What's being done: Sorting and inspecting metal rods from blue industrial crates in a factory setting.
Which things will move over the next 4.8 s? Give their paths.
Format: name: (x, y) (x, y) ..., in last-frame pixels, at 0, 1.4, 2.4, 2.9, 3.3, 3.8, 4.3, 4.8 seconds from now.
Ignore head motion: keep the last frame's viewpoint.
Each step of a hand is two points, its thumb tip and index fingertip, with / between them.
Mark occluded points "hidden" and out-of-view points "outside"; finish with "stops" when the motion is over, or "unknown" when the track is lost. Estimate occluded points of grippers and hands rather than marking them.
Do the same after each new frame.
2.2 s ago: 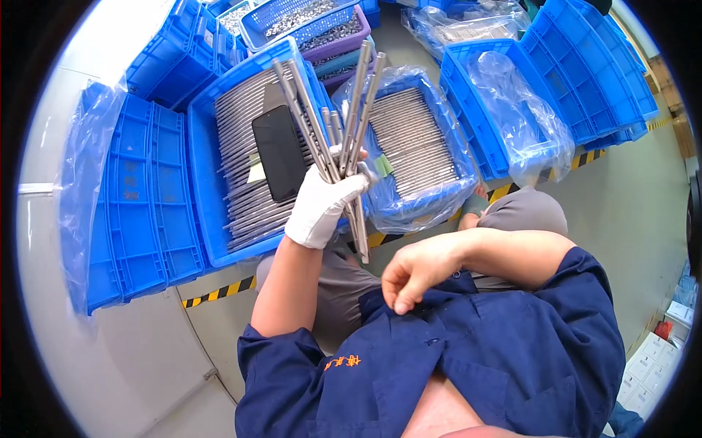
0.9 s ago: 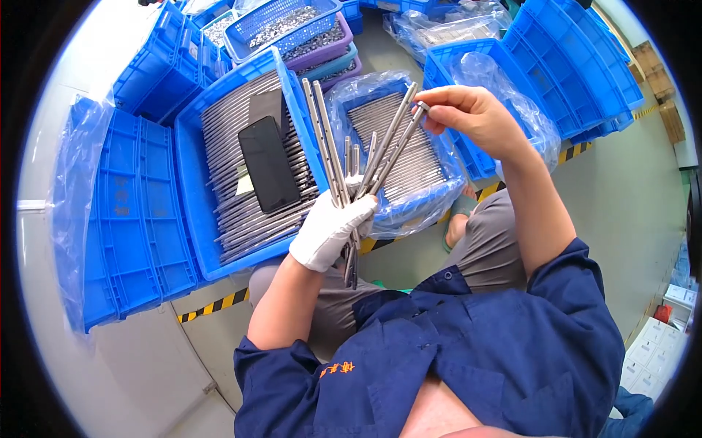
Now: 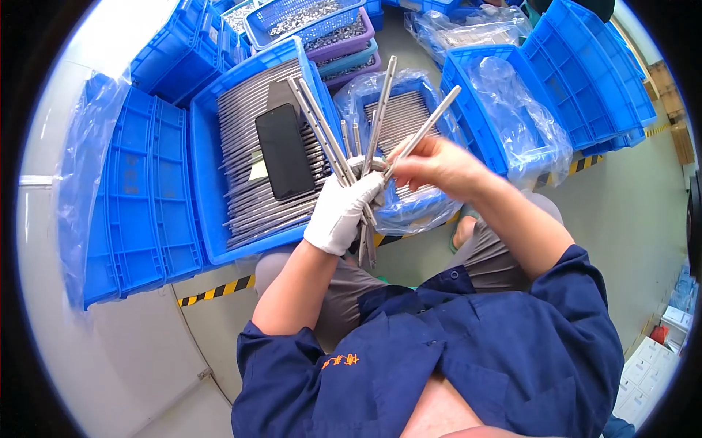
bundle of metal rods: (358, 164) (370, 172) (354, 183) (326, 176) (394, 189) (385, 183) (348, 173) (316, 176)
small metal ring gauge: hidden (458, 104) (430, 237) (412, 298) (451, 105) (442, 165) (427, 233) (409, 298)
left hand: (380, 175)/(383, 171) (390, 206)/(394, 194) (382, 184)/(383, 160) (352, 174)/(345, 147) (409, 217)/(410, 209) (405, 206)/(404, 200) (371, 181)/(369, 152) (330, 165)/(319, 138)
right hand: (399, 160)/(395, 159) (463, 110)/(450, 103) (393, 185)/(393, 197) (416, 302)/(412, 297) (458, 101)/(443, 101) (416, 162)/(407, 154) (415, 167)/(407, 172) (417, 300)/(407, 297)

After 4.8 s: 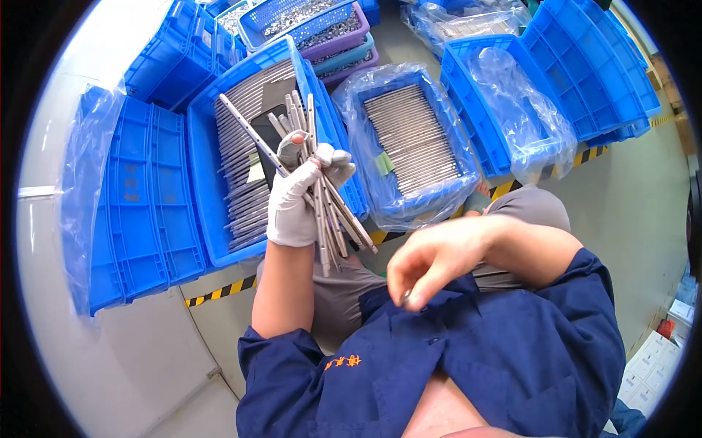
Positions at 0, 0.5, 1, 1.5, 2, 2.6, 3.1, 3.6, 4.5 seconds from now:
bundle of metal rods: (309, 177) (406, 202) (390, 201) (353, 187) (296, 170) (286, 173) (31, 216) (63, 273) hidden
small metal ring gauge: (406, 298) (440, 105) hidden hidden hidden hidden hidden hidden (502, 114)
left hand: (323, 166)/(311, 138) (409, 235)/(420, 229) (414, 224)/(416, 212) (371, 173)/(371, 164) (286, 135)/(295, 133) (330, 171)/(307, 162) unknown
right hand: (413, 301)/(404, 297) (448, 105)/(433, 105) (393, 193)/(389, 186) (388, 178)/(383, 191) (402, 258)/(400, 257) (369, 136)/(343, 151) (385, 96)/(379, 106) (405, 90)/(399, 98) (501, 91)/(489, 95)

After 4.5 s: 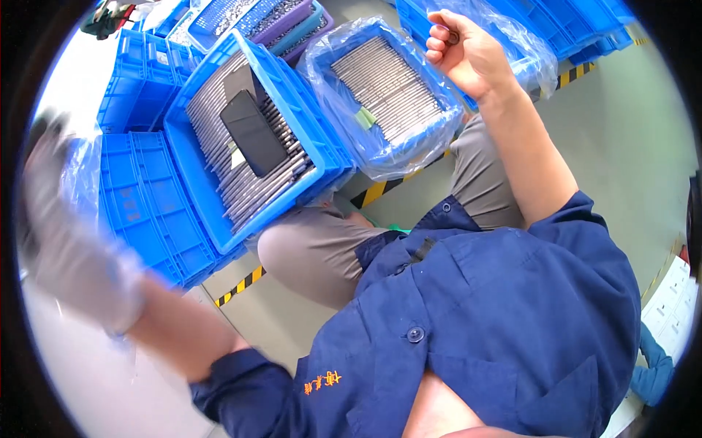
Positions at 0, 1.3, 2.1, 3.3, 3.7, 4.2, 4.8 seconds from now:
bundle of metal rods: hidden hidden (389, 105) (401, 92) (360, 98) (331, 83) (324, 91)
small metal ring gauge: (453, 37) hidden hidden hidden hidden hidden (393, 7)
left hand: (125, 124)/(110, 86) (393, 106)/(382, 91) (405, 100)/(404, 102) (282, 126)/(300, 114) (325, 147)/(353, 136) (353, 121)/(360, 130) (348, 131)/(354, 136)
right hand: (444, 15)/(433, 22) (494, 27)/(484, 39) (490, 28)/(483, 43) (426, 41)/(427, 47) (333, 96)/(337, 101) (389, 69)/(364, 64) (403, 7)/(377, 1)

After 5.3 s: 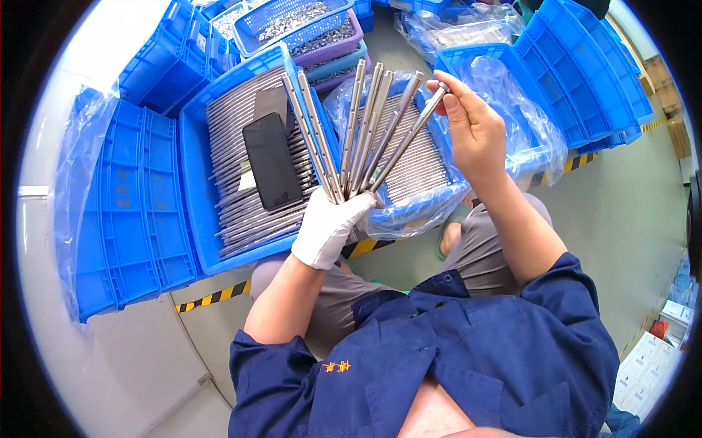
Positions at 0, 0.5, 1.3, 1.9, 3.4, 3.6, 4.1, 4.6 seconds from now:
bundle of metal rods: (358, 148) (362, 146) (341, 158) (335, 160) (318, 164) (342, 173) stops
small metal ring gauge: (443, 88) hidden hidden (458, 102) hidden (428, 96) hidden hidden
left hand: (373, 193)/(375, 198) (369, 199)/(370, 198) (361, 194)/(366, 182) (357, 188)/(357, 186) (344, 186)/(344, 164) (364, 202)/(365, 182) (372, 199)/(371, 185) (368, 186)/(370, 179)
right hand: (450, 96)/(443, 72) (435, 143)/(422, 128) (376, 232)/(371, 238) (471, 100)/(449, 96) (396, 225)/(392, 224) (438, 93)/(421, 95) (397, 154)/(387, 149) (380, 169)/(375, 171)

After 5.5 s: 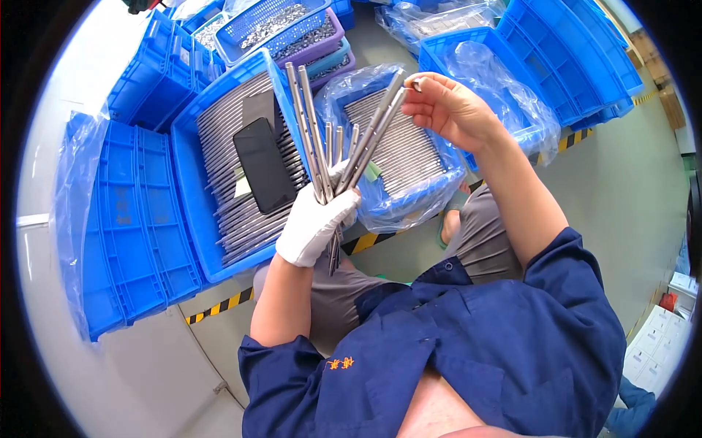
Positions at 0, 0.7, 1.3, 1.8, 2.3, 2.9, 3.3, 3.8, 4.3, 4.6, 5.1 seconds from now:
bundle of metal rods: (335, 175) (341, 171) (337, 175) (338, 177) (347, 181) (336, 188) (288, 188) (363, 191) stops
small metal ring gauge: (417, 84) hidden hidden (437, 82) hidden hidden hidden (427, 98) (423, 106) (427, 110) (432, 113)
left hand: (358, 193)/(360, 174) (363, 184)/(362, 176) (357, 182)/(351, 163) (364, 200)/(364, 183) (374, 199)/(373, 186) (362, 186)/(356, 161) (313, 176)/(296, 146) (387, 210)/(383, 180) (389, 216)/(386, 190) stops
right hand: (422, 85)/(406, 87) (375, 156)/(369, 153) (365, 222)/(370, 229) (444, 77)/(425, 81) (376, 179)/(368, 165) (365, 211)/(371, 221) (388, 278)/(384, 277) (434, 92)/(420, 97) (429, 104)/(415, 103) (432, 110)/(419, 108) (439, 114)/(423, 111)

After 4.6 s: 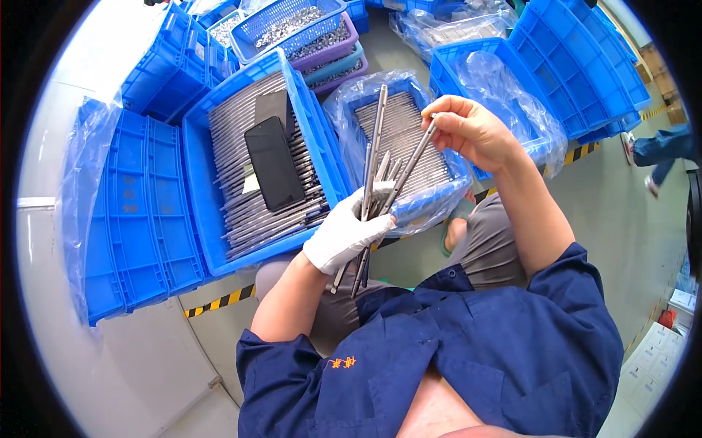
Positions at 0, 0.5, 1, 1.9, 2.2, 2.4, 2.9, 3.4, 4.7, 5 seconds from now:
bundle of metal rods: (371, 192) (373, 191) (368, 194) (347, 199) (300, 188) (350, 197) (390, 214) (379, 210) (313, 181) (316, 159)
left hand: (395, 219)/(393, 192) (393, 222)/(393, 195) (392, 211)/(391, 188) (372, 192)/(363, 162) (322, 176)/(305, 146) (374, 214)/(381, 193) (405, 233)/(411, 225) (401, 229)/(400, 201) (290, 161)/(295, 151) (367, 173)/(344, 161)
right hand: (439, 116)/(427, 114) (446, 120)/(431, 117) (398, 173)/(392, 166) (376, 234)/(382, 240) (402, 304)/(396, 296) (420, 131)/(411, 134) (428, 126)/(422, 122) (392, 178)/(387, 172) (402, 178)/(383, 188) (380, 166)/(354, 167)

